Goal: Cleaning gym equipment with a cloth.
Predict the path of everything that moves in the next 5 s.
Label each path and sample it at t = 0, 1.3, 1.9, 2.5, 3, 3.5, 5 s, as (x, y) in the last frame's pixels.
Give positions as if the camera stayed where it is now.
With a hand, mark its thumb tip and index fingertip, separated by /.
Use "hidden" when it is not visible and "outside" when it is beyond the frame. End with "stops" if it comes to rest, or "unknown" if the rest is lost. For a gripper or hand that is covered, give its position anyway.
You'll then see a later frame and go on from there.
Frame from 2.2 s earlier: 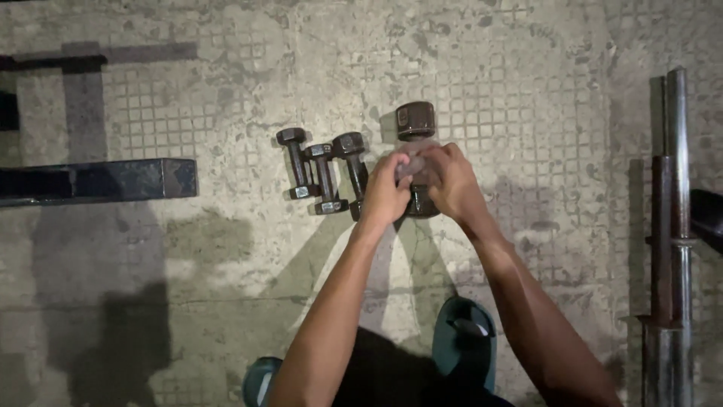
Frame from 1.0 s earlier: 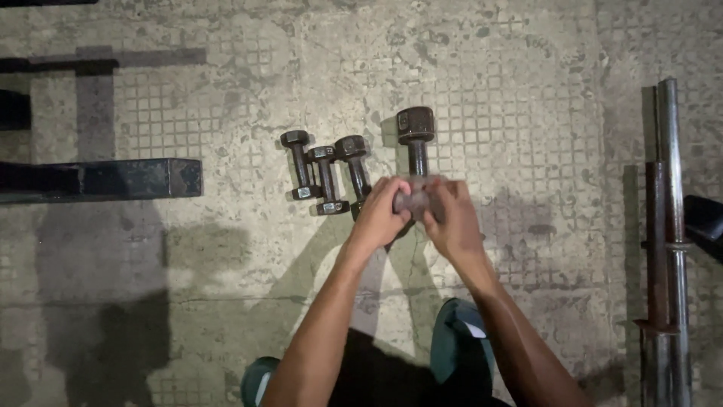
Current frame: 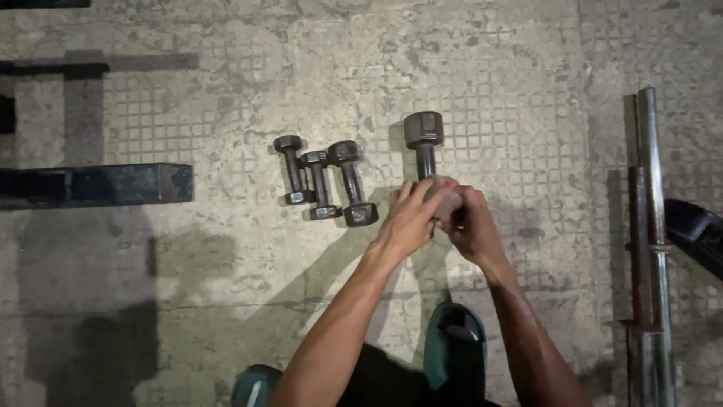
large dark dumbbell: (427, 168) (427, 156) (430, 161) (433, 178) (431, 173) (426, 174) (430, 188)
brown cloth with red squares: (445, 200) (421, 189) (427, 201) (430, 219) (432, 182) (427, 174) (437, 136)
left hand: (427, 226)/(446, 184) (410, 214)/(407, 182) (420, 219)/(415, 171) (411, 228)/(428, 192) (430, 198)/(430, 168) (411, 184)/(421, 164) (428, 144)/(430, 120)
right hand: (440, 223)/(453, 189) (430, 205)/(428, 177) (428, 220)/(425, 181) (422, 235)/(434, 204) (445, 195)/(446, 173) (442, 183)/(442, 167) (449, 143)/(448, 119)

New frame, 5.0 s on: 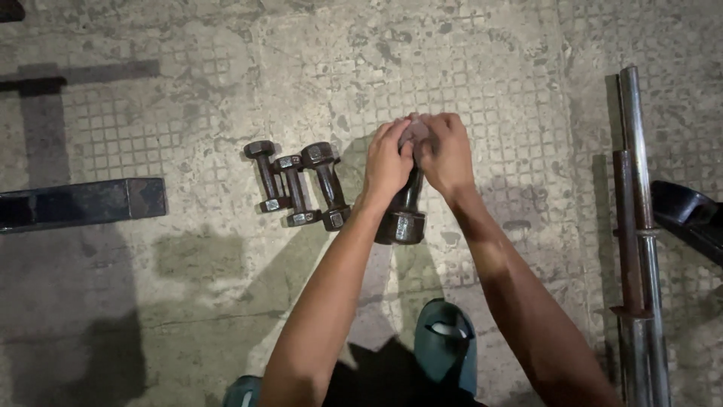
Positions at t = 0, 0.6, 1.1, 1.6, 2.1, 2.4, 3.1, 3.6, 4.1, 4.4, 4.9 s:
large dark dumbbell: (411, 189) (406, 181) (401, 182) (389, 182) (376, 186) (386, 182) (374, 177) (375, 177) (376, 179) (380, 179) (375, 187)
brown cloth with red squares: (415, 135) (390, 220) (401, 200) (391, 211) (397, 216) (415, 216) (370, 235) (370, 223) (371, 208) (379, 236) (368, 177)
left hand: (406, 143)/(407, 119) (376, 223)/(387, 203) (391, 245)/(386, 180) (387, 247)/(384, 192) (390, 251)/(390, 202) (401, 242)/(411, 200) (365, 245)/(362, 222) (361, 228)/(359, 206) (365, 215)/(364, 191) (374, 246)/(367, 224) (363, 191)/(361, 164)
right hand: (427, 142)/(424, 117) (400, 238)/(394, 207) (407, 226)/(401, 184) (387, 248)/(388, 196) (389, 247)/(396, 202) (414, 239)/(417, 204) (385, 252)/(371, 230) (389, 232)/(372, 209) (388, 219)/(373, 191) (396, 253)/(382, 228) (391, 192)/(375, 163)

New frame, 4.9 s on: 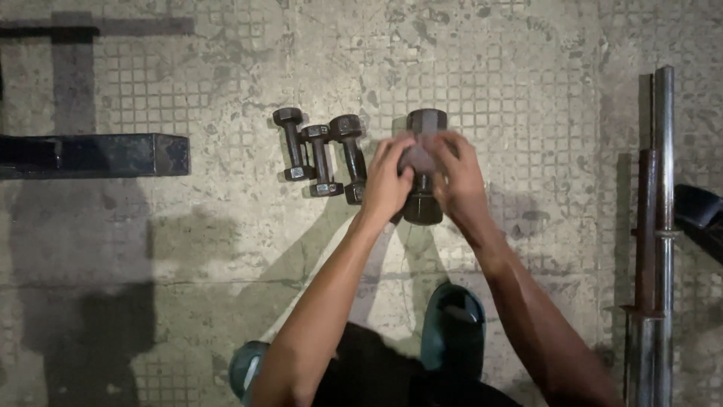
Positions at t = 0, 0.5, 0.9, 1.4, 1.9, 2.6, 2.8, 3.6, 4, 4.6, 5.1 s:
large dark dumbbell: (425, 167) (425, 173) (427, 172) (435, 166) (438, 168) (436, 191) (432, 178) (430, 167) (435, 160) (443, 154) (428, 182)
brown cloth with red squares: (419, 156) (421, 145) (423, 161) (436, 185) (444, 210) (456, 166) (452, 135) (441, 129) (453, 136) (470, 113) (467, 201)
left hand: (409, 171)/(412, 142) (405, 155)/(409, 133) (412, 170)/(414, 146) (423, 194)/(423, 173) (435, 236)/(442, 182) (452, 208)/(436, 135) (458, 202)/(417, 110) (460, 169)/(425, 111) (465, 176)/(434, 116) (472, 168)/(429, 113) (446, 195)/(410, 143)
right hand: (442, 174)/(431, 143) (441, 159)/(431, 131) (435, 174)/(431, 148) (451, 196)/(449, 175) (428, 235)/(452, 188) (454, 188)/(459, 152) (446, 150)/(445, 122) (447, 151)/(455, 97) (469, 166)/(468, 114) (480, 142)/(487, 102) (477, 199)/(479, 176)

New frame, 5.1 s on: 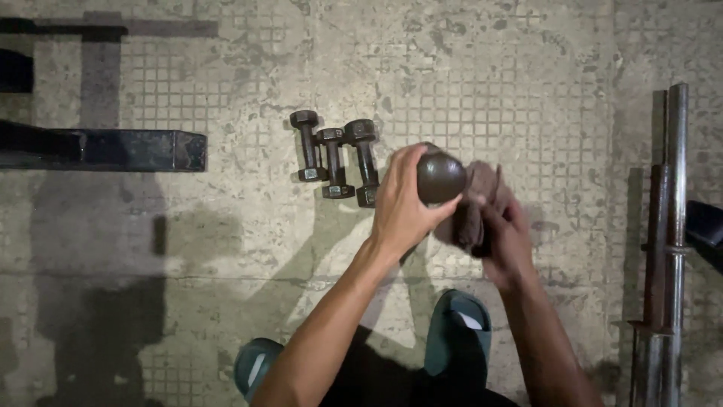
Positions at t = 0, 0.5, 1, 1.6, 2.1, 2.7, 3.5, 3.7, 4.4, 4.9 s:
large dark dumbbell: (438, 183) (415, 217) (408, 225) (424, 235) (423, 233) (450, 184) (409, 186) (412, 199) (414, 182) (416, 172)
brown cloth with red squares: (474, 206) (452, 254) (437, 257) (491, 236) (490, 232) (505, 194) (449, 184) (415, 170) (426, 180) (485, 199)
left hand: (455, 197)/(422, 145) (417, 278)/(421, 233) (395, 280)/(415, 257) (456, 236)/(424, 193) (452, 212)/(414, 188) (464, 205)/(429, 150) (439, 200)/(403, 156) (445, 207)/(401, 150) (445, 208)/(407, 154) (453, 157)/(425, 123)
right hand: (485, 204)/(487, 183) (454, 247)/(451, 236) (438, 256)/(439, 246) (497, 230)/(508, 208) (494, 230)/(503, 223) (506, 198)/(518, 186) (465, 208)/(453, 174) (433, 186)/(422, 155) (435, 218)/(410, 186) (501, 193)/(500, 186)

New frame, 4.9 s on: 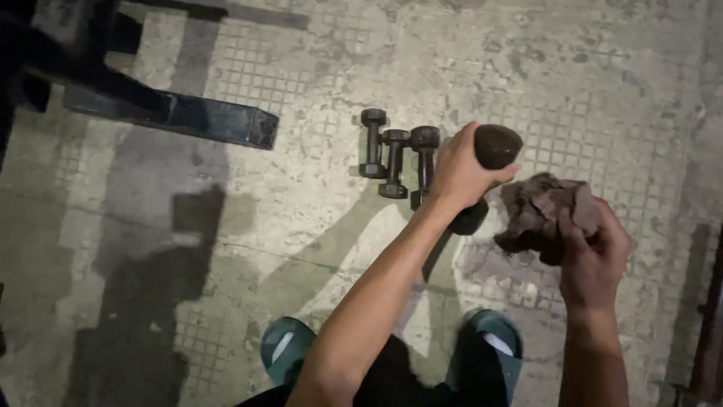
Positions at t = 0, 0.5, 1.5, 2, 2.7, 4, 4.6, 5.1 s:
large dark dumbbell: (483, 175) (484, 168) (487, 148) stops
brown cloth with red squares: (546, 215) (541, 231) (495, 220) (472, 204) (465, 189) (473, 190) (503, 193) (485, 184)
left hand: (515, 167)/(490, 129) (524, 142)/(477, 115) (498, 188)/(503, 186) (471, 195)/(469, 176) (459, 182)/(467, 164) (446, 186)/(441, 154) (447, 186)/(450, 176) (437, 171)/(434, 154)
right hand: (566, 211)/(565, 203) (563, 232)/(564, 219) (555, 199)/(518, 177) (465, 214)/(463, 194) (488, 196)/(467, 175) (503, 181)/(496, 179) (519, 170)/(501, 163) (530, 177)/(513, 170)

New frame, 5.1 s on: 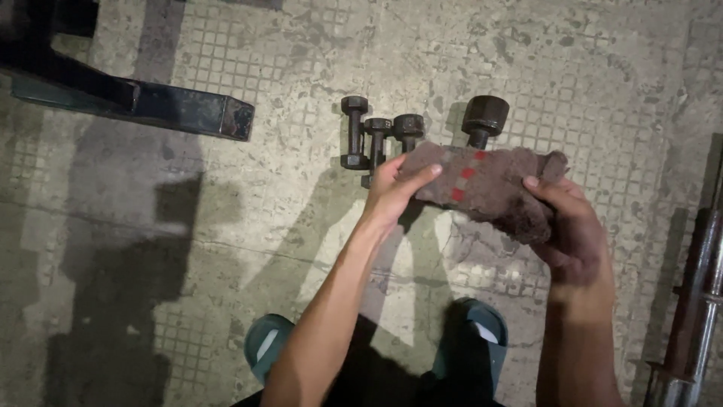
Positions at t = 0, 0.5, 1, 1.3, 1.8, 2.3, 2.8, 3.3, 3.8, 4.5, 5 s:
brown cloth with red squares: (486, 188) (494, 172) (454, 162) (455, 172) (466, 155) (480, 168) (458, 157) (530, 371) (501, 325) outside outside
left hand: (437, 173)/(433, 156) (439, 166)/(423, 138) (422, 176)/(394, 103) (411, 153)/(399, 120) (406, 145)/(394, 135) (406, 140)/(395, 134) (394, 127)/(388, 128) (539, 345)/(571, 342) (374, 173)/(346, 108) outside outside
right hand: (533, 181)/(515, 174) (543, 175)/(533, 171) (490, 196)/(490, 171) (515, 166)/(509, 166) (533, 153)/(539, 124) (559, 131)/(546, 127) (561, 131)/(540, 132) (611, 164)/(585, 157) (573, 102)/(578, 6) outside outside

